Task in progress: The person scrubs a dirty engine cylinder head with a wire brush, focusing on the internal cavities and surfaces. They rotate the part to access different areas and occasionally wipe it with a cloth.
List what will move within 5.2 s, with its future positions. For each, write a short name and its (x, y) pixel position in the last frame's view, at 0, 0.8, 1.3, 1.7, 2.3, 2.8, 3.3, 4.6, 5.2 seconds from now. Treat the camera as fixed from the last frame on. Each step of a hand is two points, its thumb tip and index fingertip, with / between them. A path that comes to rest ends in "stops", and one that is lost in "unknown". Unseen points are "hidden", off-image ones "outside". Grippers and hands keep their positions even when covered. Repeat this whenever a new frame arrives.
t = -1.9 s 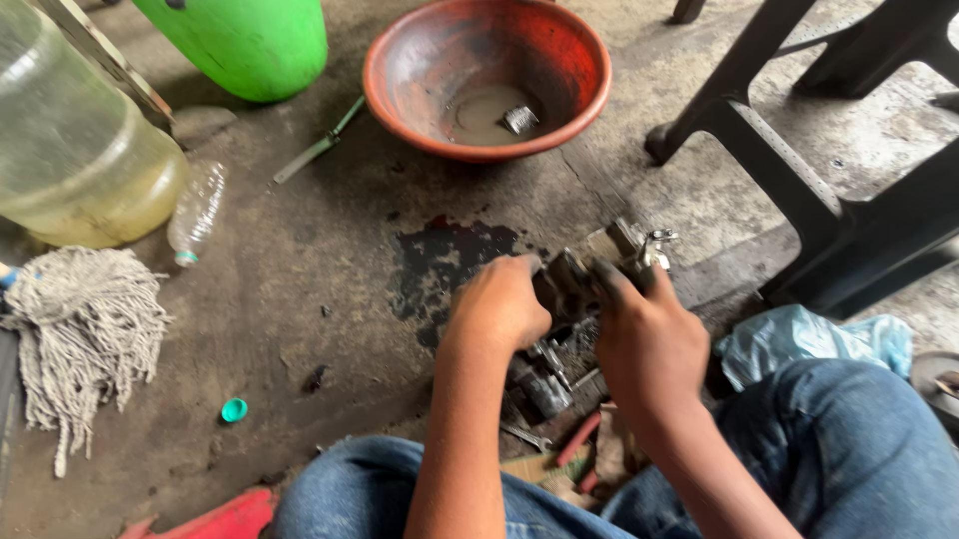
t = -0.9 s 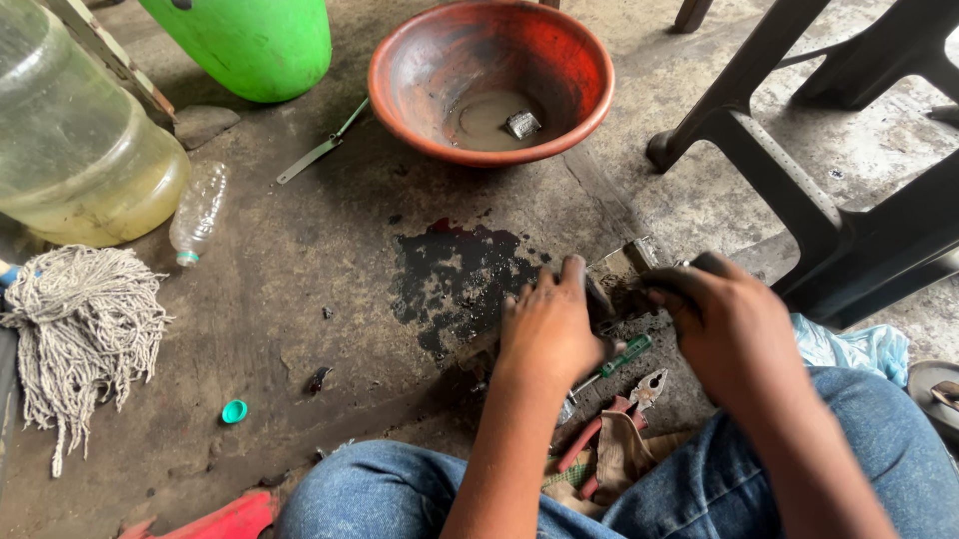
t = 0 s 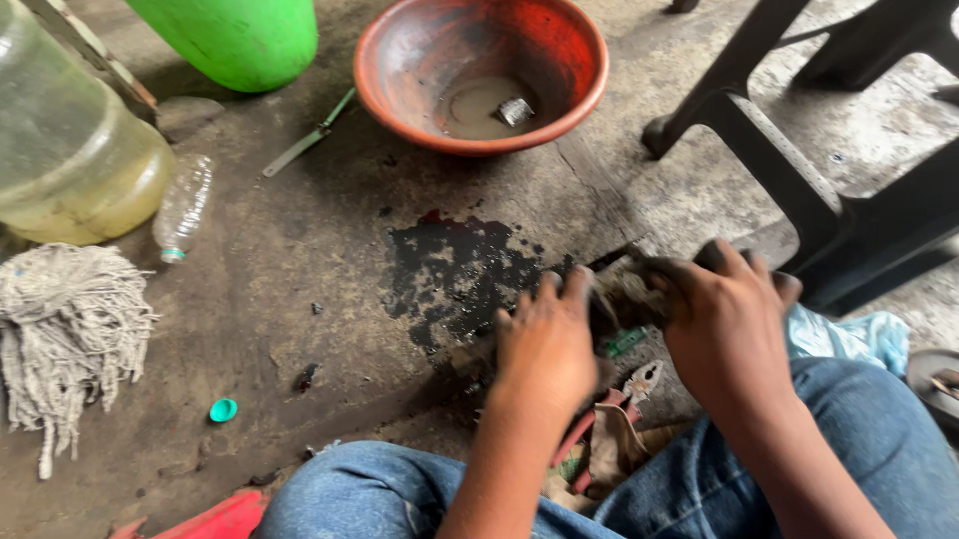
dirty metal engine cylinder head: (602, 311) (601, 315) (604, 313) (599, 311) (600, 307) (604, 310) (591, 291) stops
small dark wire brush: (644, 295) (652, 293) hidden hidden hidden (658, 270) (645, 262) (631, 249) (637, 245)
left hand: (609, 370)/(575, 259) (604, 375)/(578, 275) (591, 369)/(578, 257) (602, 368)/(575, 265) (601, 367)/(573, 261) (586, 362)/(580, 260) (588, 344)/(569, 244) (580, 323)/(563, 230) (572, 330)/(566, 232)
right hand: (673, 297)/(655, 270) (669, 301)/(659, 281) (678, 293)/(664, 274) (680, 299)/(662, 275) (689, 290)/(665, 267) (694, 288)/(669, 271) (675, 281)/(645, 257) (649, 257)/(632, 243) (658, 247)/(646, 234)

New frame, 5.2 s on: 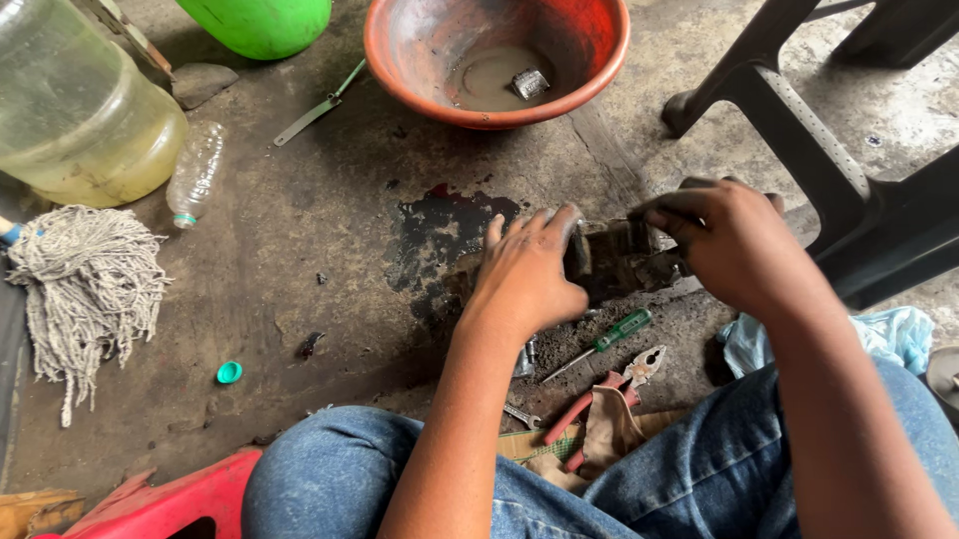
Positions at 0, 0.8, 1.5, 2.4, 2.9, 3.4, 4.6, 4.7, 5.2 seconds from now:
small dark wire brush: (637, 220) (631, 231) (620, 237) (618, 238) (618, 236) hidden (604, 251) (618, 246) (608, 247)
left hand: (566, 305)/(566, 206) (569, 312)/(574, 215) (568, 319)/(578, 202) (561, 318)/(560, 182) (565, 315)/(570, 190) (570, 312)/(573, 201) (570, 316)/(581, 202) stops
right hand: (658, 223)/(648, 209) (654, 237)/(632, 215) (642, 244)/(626, 218) (637, 256)/(625, 230) (639, 251)/(624, 223) (621, 254)/(611, 244) (616, 251)/(616, 240) (632, 241)/(626, 228) (626, 240)/(623, 226)

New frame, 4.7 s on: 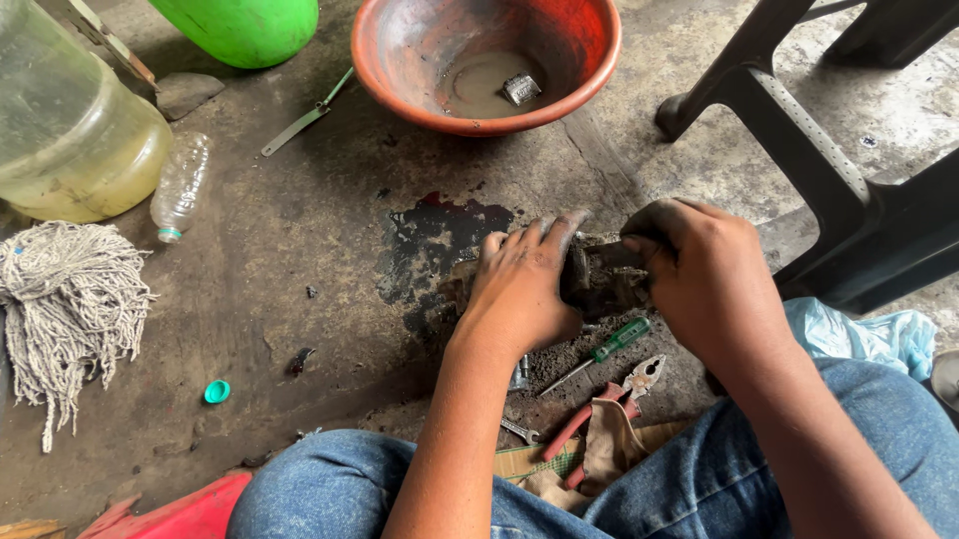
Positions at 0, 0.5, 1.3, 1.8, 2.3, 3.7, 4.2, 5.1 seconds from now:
small dark wire brush: (616, 255) (606, 255) (599, 254) (605, 255) (605, 261) (628, 279) (631, 271) (616, 282)
left hand: (568, 324)/(575, 209) (568, 326)/(577, 207) (571, 324)/(566, 208) (598, 334)/(575, 207) (587, 317)/(573, 216) (602, 296)/(556, 247) (599, 302)/(551, 249) (592, 285)/(547, 250)
right hand: (630, 249)/(624, 235) (624, 248)/(621, 233) (632, 259)/(624, 238) (622, 258)/(619, 243) (653, 272)/(639, 245) (638, 281)/(649, 288) (635, 279)/(653, 297) (623, 284)/(637, 295)

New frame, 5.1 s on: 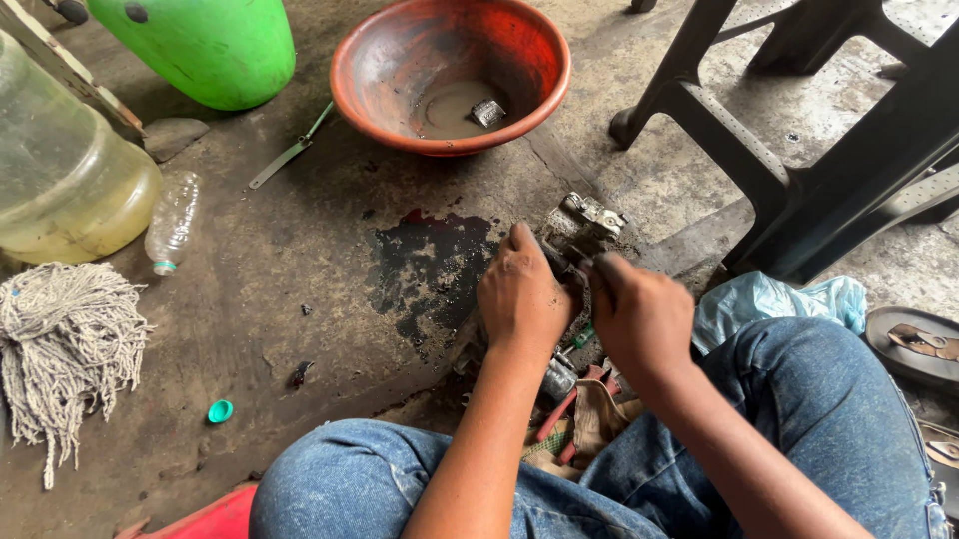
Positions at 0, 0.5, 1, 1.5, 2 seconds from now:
dirty metal engine cylinder head: (563, 275) (547, 279) (543, 283) stops
small dark wire brush: (584, 265) (614, 249) (584, 273) stops
left hand: (566, 271)/(525, 244) (546, 309)/(508, 283) (552, 301)/(520, 269) stops
right hand: (591, 266)/(604, 275) (614, 253)/(626, 260) (591, 276)/(609, 285) (589, 275)/(600, 286) (595, 267)/(598, 276)

